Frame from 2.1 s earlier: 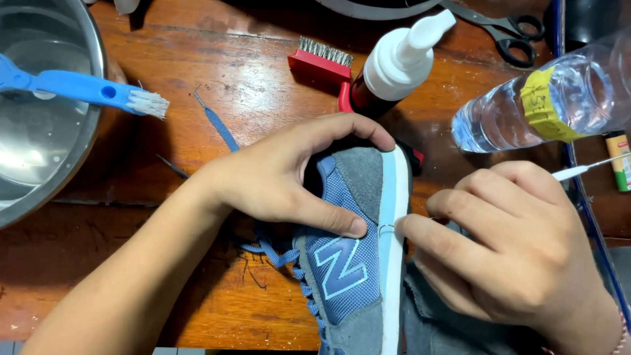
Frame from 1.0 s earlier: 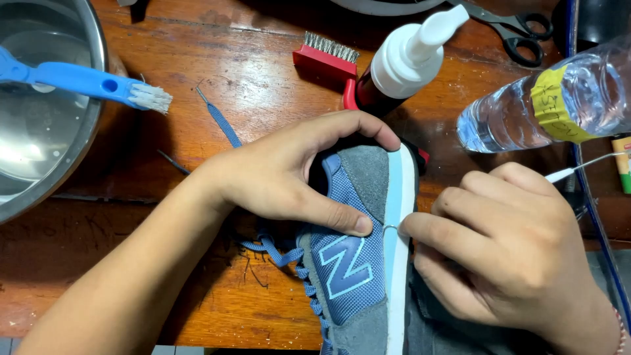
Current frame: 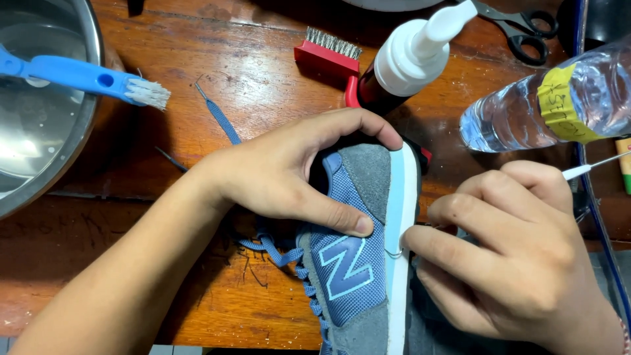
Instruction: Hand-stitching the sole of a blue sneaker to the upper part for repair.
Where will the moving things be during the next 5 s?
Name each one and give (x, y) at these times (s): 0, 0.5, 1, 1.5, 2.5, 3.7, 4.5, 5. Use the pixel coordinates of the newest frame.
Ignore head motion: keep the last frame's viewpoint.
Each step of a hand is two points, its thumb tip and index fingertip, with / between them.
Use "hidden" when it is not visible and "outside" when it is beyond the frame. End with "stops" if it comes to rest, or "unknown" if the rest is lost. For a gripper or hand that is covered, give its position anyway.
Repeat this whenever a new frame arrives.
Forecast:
white-handled metal hook tool: (519, 195) (521, 202) (535, 229) (510, 199) (520, 200) (518, 206) (521, 205) (527, 201)
right hand: (412, 238)/(410, 237) (409, 240)/(412, 239) (427, 227)/(411, 248) (405, 228)/(396, 235) (407, 234)/(400, 236) (408, 255)/(404, 254) (411, 242)/(405, 248) (417, 239)/(406, 239)

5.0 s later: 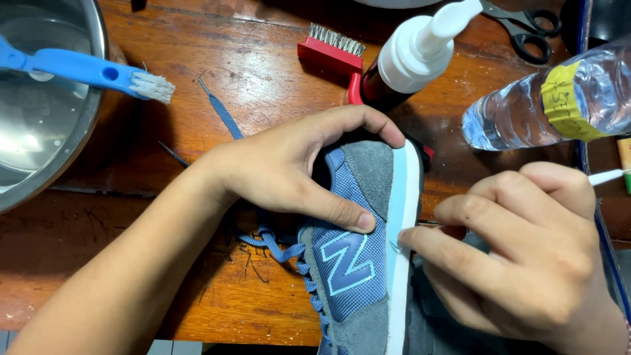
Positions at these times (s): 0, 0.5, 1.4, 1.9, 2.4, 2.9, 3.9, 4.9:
white-handled metal hook tool: (532, 198) (526, 198) (527, 197) (527, 197) (523, 199) (513, 198) (520, 196) (529, 212)
right hand: (421, 236)/(410, 236) (416, 230)/(409, 238) (421, 228)/(409, 233) (412, 225)/(407, 222) (411, 233)/(399, 217) (423, 227)/(396, 223) (413, 232)/(398, 218) (418, 237)/(403, 223)

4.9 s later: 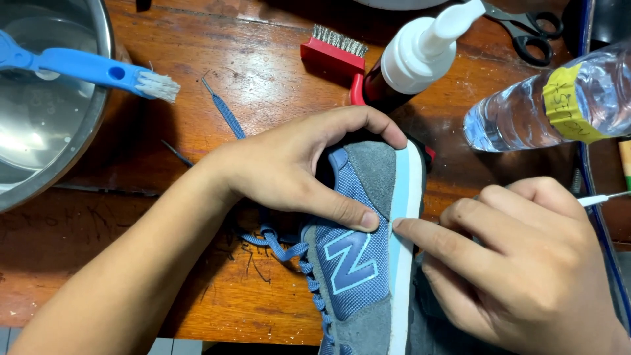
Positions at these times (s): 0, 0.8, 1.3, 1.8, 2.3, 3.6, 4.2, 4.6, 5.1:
white-handled metal hook tool: (527, 210) (537, 234) (525, 200) (553, 186) (533, 189) (533, 193) (533, 194) (539, 194) (531, 192)
right hand: (418, 235)/(403, 222) (423, 245)/(398, 226) (426, 226)/(400, 218) (431, 207)/(423, 200) (415, 207)/(410, 203) (412, 209)/(408, 203) (415, 217)/(409, 209) (412, 211)/(410, 202) (413, 212)/(409, 209)

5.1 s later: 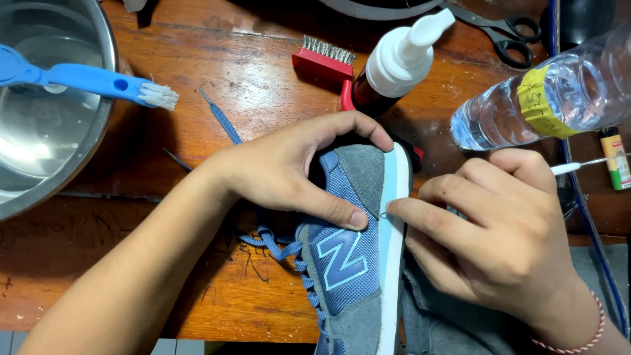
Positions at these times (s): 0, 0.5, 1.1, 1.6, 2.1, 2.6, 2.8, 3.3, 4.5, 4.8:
white-handled metal hook tool: (506, 184) (505, 198) (507, 189) (504, 189) (500, 194) (479, 196) (472, 196) (454, 189) (440, 184) (425, 186)
right hand: (399, 208)/(396, 205) (393, 230)/(394, 223) (397, 216)/(396, 210) (398, 218)/(396, 209) (392, 248)/(396, 238) (385, 267)/(388, 251) (383, 267)/(384, 254) (384, 259)/(384, 253) stops

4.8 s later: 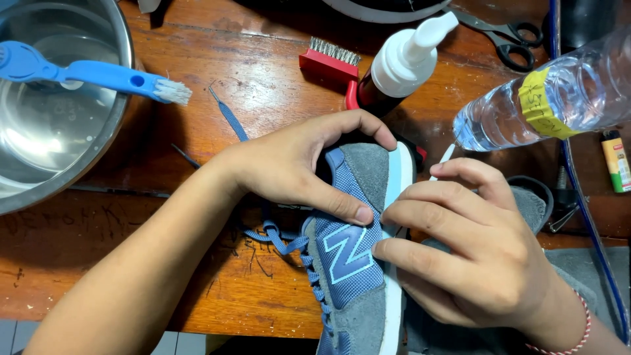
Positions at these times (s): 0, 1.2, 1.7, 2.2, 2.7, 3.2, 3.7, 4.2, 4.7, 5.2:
blue New Balance sneaker: (357, 254) (358, 253) (359, 252) (359, 263) (347, 244) stops
white-handled metal hook tool: (428, 183) (489, 204) (517, 183) (576, 207) outside outside outside outside outside outside
left hand: (364, 219)/(390, 149) (364, 218)/(391, 149) (367, 217)/(392, 148) (377, 227)/(395, 165) outside outside outside outside outside outside
right hand: (386, 255)/(383, 249) (433, 213)/(395, 207) (429, 221)/(405, 214) (494, 198)/(472, 200) outside outside outside outside outside outside

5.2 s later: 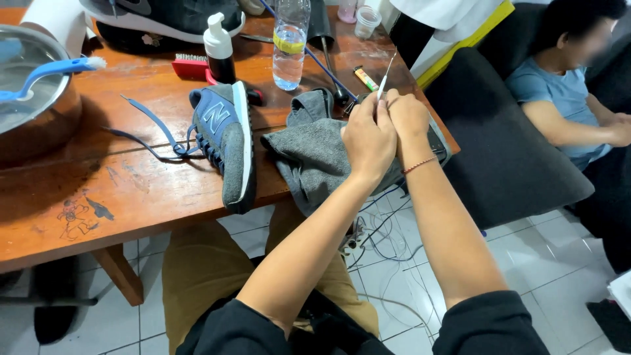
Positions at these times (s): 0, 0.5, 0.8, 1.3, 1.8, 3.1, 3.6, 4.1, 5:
white-handled metal hook tool: (381, 93) (385, 89) (381, 91) (388, 92) (380, 67) (356, 27) (357, 36) (352, 37) (363, 32)
smartphone in beige case: (432, 139) (430, 137) (428, 137) (412, 120) (417, 122) stops
left hand: (380, 104)/(383, 94) (385, 100)/(387, 91) (380, 104)/(382, 94) (393, 104)/(393, 109) (383, 88)/(389, 89) (78, 206)/(83, 212) unknown
right hand: (383, 102)/(394, 106) (376, 103)/(392, 106) (388, 91)/(395, 99) (395, 118)/(415, 101) (380, 64)/(374, 69) (345, 31)/(345, 26) (345, 36)/(348, 30) (341, 36)/(340, 34) (363, 30)/(355, 29)

